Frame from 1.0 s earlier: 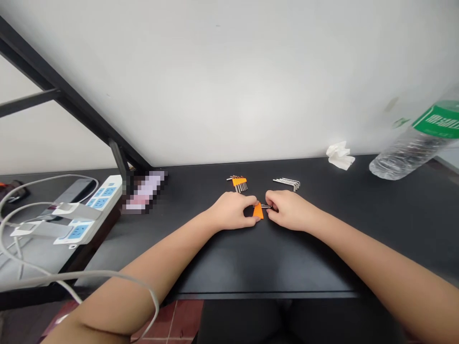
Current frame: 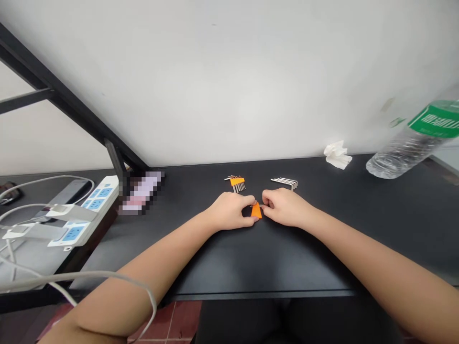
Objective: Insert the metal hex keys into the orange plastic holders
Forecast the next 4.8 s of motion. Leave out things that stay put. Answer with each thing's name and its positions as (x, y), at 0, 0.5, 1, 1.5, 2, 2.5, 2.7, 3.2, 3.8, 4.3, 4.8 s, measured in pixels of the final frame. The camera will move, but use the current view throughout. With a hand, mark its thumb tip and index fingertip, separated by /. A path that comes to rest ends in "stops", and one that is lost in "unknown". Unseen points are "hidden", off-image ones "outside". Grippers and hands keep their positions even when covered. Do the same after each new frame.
orange plastic hex key holder: (256, 211) (256, 211) (254, 208) (254, 208) (254, 208) (254, 208) (253, 207) (251, 208) (252, 206) (250, 201) (249, 200)
pair of small metal hex keys: (263, 206) (268, 206) (271, 206) (278, 186) hidden hidden hidden hidden hidden hidden hidden
largest metal hex key: hidden hidden hidden hidden hidden hidden hidden hidden (277, 187) (269, 198) (266, 207)
medium metal hex key: hidden hidden hidden hidden hidden (285, 180) (298, 180) (286, 204) stops
left hand: (256, 218)/(253, 211) (254, 218)/(253, 210) (253, 215)/(250, 209) (253, 215)/(250, 208) (253, 215)/(252, 205) (253, 215)/(252, 204) (252, 214)/(251, 203) (252, 215)/(250, 203) (251, 215)/(248, 202) (249, 210)/(248, 197) (249, 209)/(248, 196)
right hand: (269, 208)/(271, 209) (277, 207)/(276, 206) (279, 209)/(279, 206) (287, 187)/(284, 185) (286, 187)/(280, 186) (294, 182)/(291, 185) (306, 187)/(305, 186) (299, 207)/(299, 209) (288, 190)/(288, 190) (283, 199)/(282, 202) (276, 207)/(277, 211)

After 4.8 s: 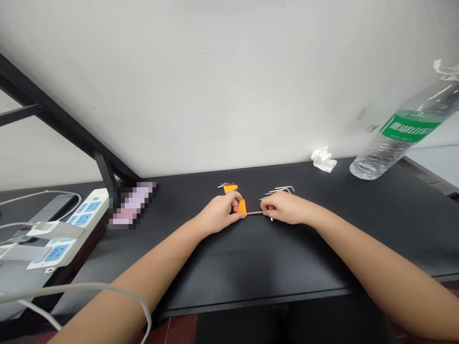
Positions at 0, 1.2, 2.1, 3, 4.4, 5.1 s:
largest metal hex key: (259, 213) (247, 219) (246, 216) (245, 213) (248, 215) (245, 218)
large metal hex key: (285, 187) hidden (290, 186) (261, 208) (252, 208) (246, 213)
left hand: (243, 216)/(241, 204) (251, 224)/(245, 207) (243, 218)/(243, 205) (243, 216)/(241, 202) (246, 211)/(244, 204) (243, 207)/(246, 205)
right hand: (269, 212)/(270, 217) (276, 199)/(274, 201) (295, 186)/(292, 187) (270, 208)/(265, 212) (258, 207)/(247, 210) (291, 200)/(289, 199)

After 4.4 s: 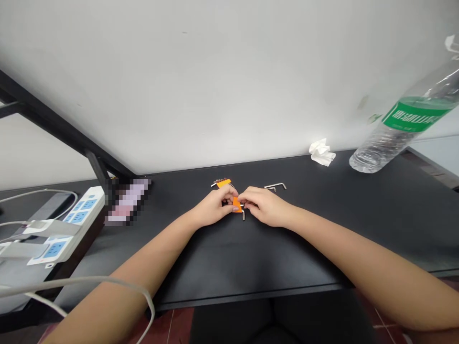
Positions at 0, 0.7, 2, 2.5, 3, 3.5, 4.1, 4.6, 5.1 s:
large metal hex key: (243, 205) (238, 210) (241, 213) (241, 210) (240, 210) (239, 210) (240, 208) (240, 207) (236, 212)
medium metal hex key: (275, 185) (275, 188) (243, 208) hidden hidden hidden hidden hidden hidden
medium metal hex key: (272, 206) (272, 206) hidden (249, 197) (246, 206) (244, 204) (242, 201) stops
left hand: (238, 207)/(237, 201) (235, 204)/(239, 201) (240, 205)/(242, 203) (237, 205)/(240, 199) (237, 205)/(240, 197) (238, 204)/(239, 197) (238, 199)/(235, 193) stops
right hand: (250, 204)/(239, 207) (285, 195)/(283, 195) (249, 209)/(247, 211) (258, 200)/(259, 203) (257, 209)/(257, 211) (254, 206)/(253, 209) (240, 210)/(241, 206) (244, 203)/(245, 204) (245, 195)/(248, 200)

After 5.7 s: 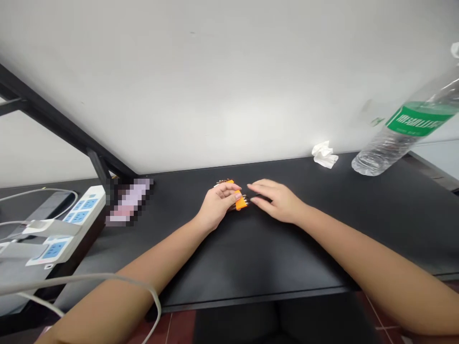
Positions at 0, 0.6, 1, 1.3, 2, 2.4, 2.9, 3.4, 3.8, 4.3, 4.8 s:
largest metal hex key: (242, 207) (242, 210) (241, 208) (243, 207) (241, 209) (241, 210) (248, 215) (243, 213) stops
thin metal hex key: hidden (265, 193) (257, 200) (251, 198) (249, 197) (249, 196) (247, 201) (245, 201) hidden hidden hidden
small metal hex key: hidden hidden hidden hidden hidden hidden hidden (268, 188) (267, 192) (257, 198) (249, 198)
left hand: (244, 194)/(240, 191) (241, 216)/(245, 192) (239, 209)/(244, 193) (240, 210)/(245, 192) (241, 211)/(244, 192) (241, 211)/(245, 194) (246, 216)/(250, 201) (240, 214)/(245, 200) (240, 214)/(248, 201) (241, 214)/(244, 194) (243, 216)/(244, 199)
right hand: (259, 196)/(249, 188) (272, 194)/(271, 195) (268, 203)/(268, 205) (261, 199)/(260, 204) (260, 198)/(257, 202) (260, 198)/(255, 202) (255, 204)/(244, 206) (275, 193)/(275, 195) (276, 195)/(278, 198) (266, 201)/(265, 204) (259, 199)/(256, 204)

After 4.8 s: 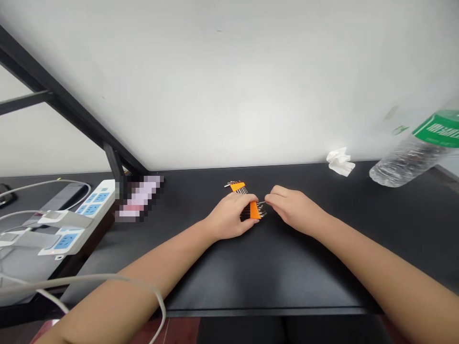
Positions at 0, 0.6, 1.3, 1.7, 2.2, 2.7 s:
orange plastic hex key holder: (254, 210) (258, 220) (257, 217) (256, 214) (255, 214) (254, 209)
largest metal hex key: (256, 218) (260, 228) (260, 227) (259, 223) (259, 223) (257, 217)
large metal hex key: (257, 215) (259, 219) (261, 224) (260, 220) (260, 220) (258, 214)
left hand: (255, 219)/(257, 202) (261, 231)/(264, 209) (260, 226)/(263, 206) (258, 223)/(262, 203) (258, 221)/(262, 204) (253, 218)/(257, 196)
right hand: (273, 203)/(269, 208) (272, 216)/(262, 222) (263, 209)/(265, 210) (266, 217)/(263, 216) (264, 213)/(265, 223) (289, 200)/(292, 198)

